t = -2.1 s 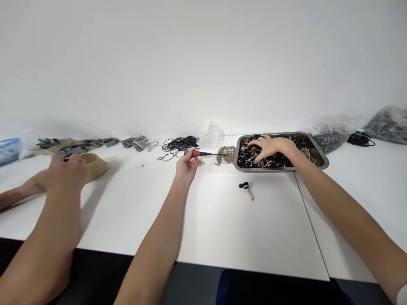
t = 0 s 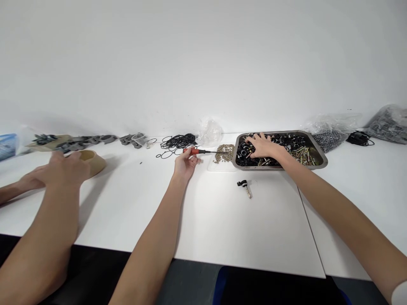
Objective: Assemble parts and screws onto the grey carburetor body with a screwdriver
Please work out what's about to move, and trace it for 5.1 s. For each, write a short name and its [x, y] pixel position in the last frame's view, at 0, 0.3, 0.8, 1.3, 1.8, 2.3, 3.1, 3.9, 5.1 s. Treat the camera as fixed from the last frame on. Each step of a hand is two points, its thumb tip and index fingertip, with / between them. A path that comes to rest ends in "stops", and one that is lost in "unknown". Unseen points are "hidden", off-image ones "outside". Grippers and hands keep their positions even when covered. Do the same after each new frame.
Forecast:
right hand: [250, 157]/[246, 144] [250, 156]/[246, 143] [252, 158]/[246, 144] [254, 154]/[247, 143] [255, 152]/[247, 144] [258, 146]/[250, 141] [262, 138]/[258, 135] [261, 134]/[259, 136] [257, 145]/[249, 141]

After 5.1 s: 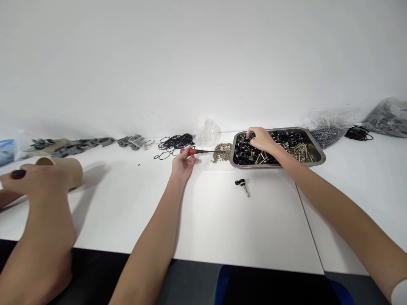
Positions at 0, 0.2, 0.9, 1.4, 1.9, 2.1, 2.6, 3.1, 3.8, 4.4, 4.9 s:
right hand: [255, 143]/[246, 139] [252, 143]/[244, 138] [240, 159]/[236, 142] [237, 157]/[238, 142] [238, 156]/[238, 142] [236, 156]/[238, 140] [236, 155]/[239, 142] [241, 151]/[239, 142] [242, 156]/[238, 142] [244, 148]/[238, 141] [244, 149]/[239, 140]

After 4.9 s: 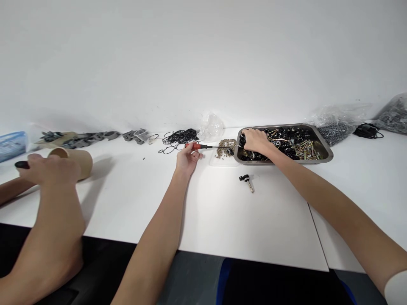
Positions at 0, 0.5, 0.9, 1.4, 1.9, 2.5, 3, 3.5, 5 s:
small black plastic part: [230, 151] [230, 151] [230, 151] [226, 152] [221, 149] [237, 148] hidden hidden hidden
left hand: [193, 141]/[195, 143] [202, 146]/[198, 146] [204, 156]/[199, 151] [229, 154]/[233, 146] [227, 150]/[229, 147] [237, 152]/[242, 149] [221, 148]/[227, 147] [223, 151]/[229, 150] [223, 152]/[229, 150]
right hand: [248, 145]/[243, 136] [248, 145]/[244, 135] [248, 145]/[244, 136] [248, 144]/[244, 136] [248, 145]/[243, 136] [248, 143]/[243, 137] [250, 138]/[245, 135] [255, 127]/[262, 121] [256, 138]/[250, 132]

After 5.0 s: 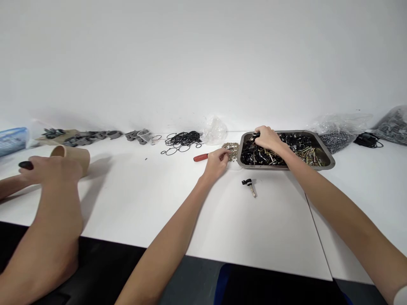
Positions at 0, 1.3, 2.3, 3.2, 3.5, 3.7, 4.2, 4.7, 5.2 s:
handful of black and brass parts: hidden hidden hidden hidden [252, 143] [253, 142] [259, 135] stops
right hand: [259, 143]/[253, 137] [243, 157]/[245, 147] [244, 163]/[243, 146] [244, 156]/[244, 141] [250, 148]/[245, 137] [254, 146]/[247, 135] [261, 141]/[256, 131] [261, 144]/[255, 136] [261, 143]/[256, 137]

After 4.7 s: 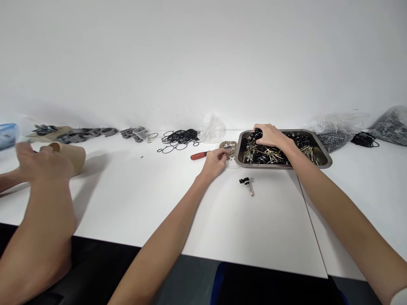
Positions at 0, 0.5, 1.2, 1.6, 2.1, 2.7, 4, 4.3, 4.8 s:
red-handled screwdriver: [204, 155] [204, 155] [206, 152] [200, 143] stops
handful of black and brass parts: [258, 136] [258, 136] [258, 135] [258, 136] [274, 124] [271, 128] hidden hidden hidden
left hand: [225, 156]/[231, 155] [224, 156]/[230, 155] [207, 155]/[202, 154] [200, 144]/[196, 144] stops
right hand: [260, 143]/[254, 134] [260, 142]/[255, 135] [260, 142]/[255, 136] [259, 143]/[255, 136] [272, 124]/[269, 116] [268, 119]/[262, 121] [250, 161]/[256, 161] [256, 156]/[264, 156] [266, 154]/[258, 154]

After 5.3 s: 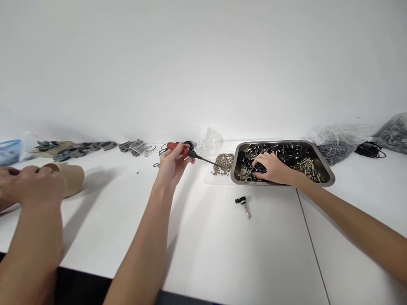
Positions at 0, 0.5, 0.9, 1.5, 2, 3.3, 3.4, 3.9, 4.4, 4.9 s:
red-handled screwdriver: [192, 154] [229, 133] [233, 141] [235, 142] [229, 139] [216, 139] [216, 140] [217, 141] [221, 137] [235, 146]
left hand: [186, 138]/[185, 148] [239, 127]/[228, 128] [242, 137]/[235, 135] [243, 141]/[236, 135] [237, 134]/[230, 134] [224, 134]/[217, 137] [224, 134]/[218, 137] [228, 136]/[219, 137] [231, 131]/[223, 132] [244, 143]/[240, 143]
right hand: [253, 173]/[255, 170] [255, 170]/[254, 170] [255, 169]/[253, 170] [255, 169]/[253, 170] [254, 170]/[253, 170] [247, 180]/[247, 182] [245, 180]/[249, 183] [246, 178]/[251, 180] [250, 176]/[254, 180] [251, 176]/[259, 177]

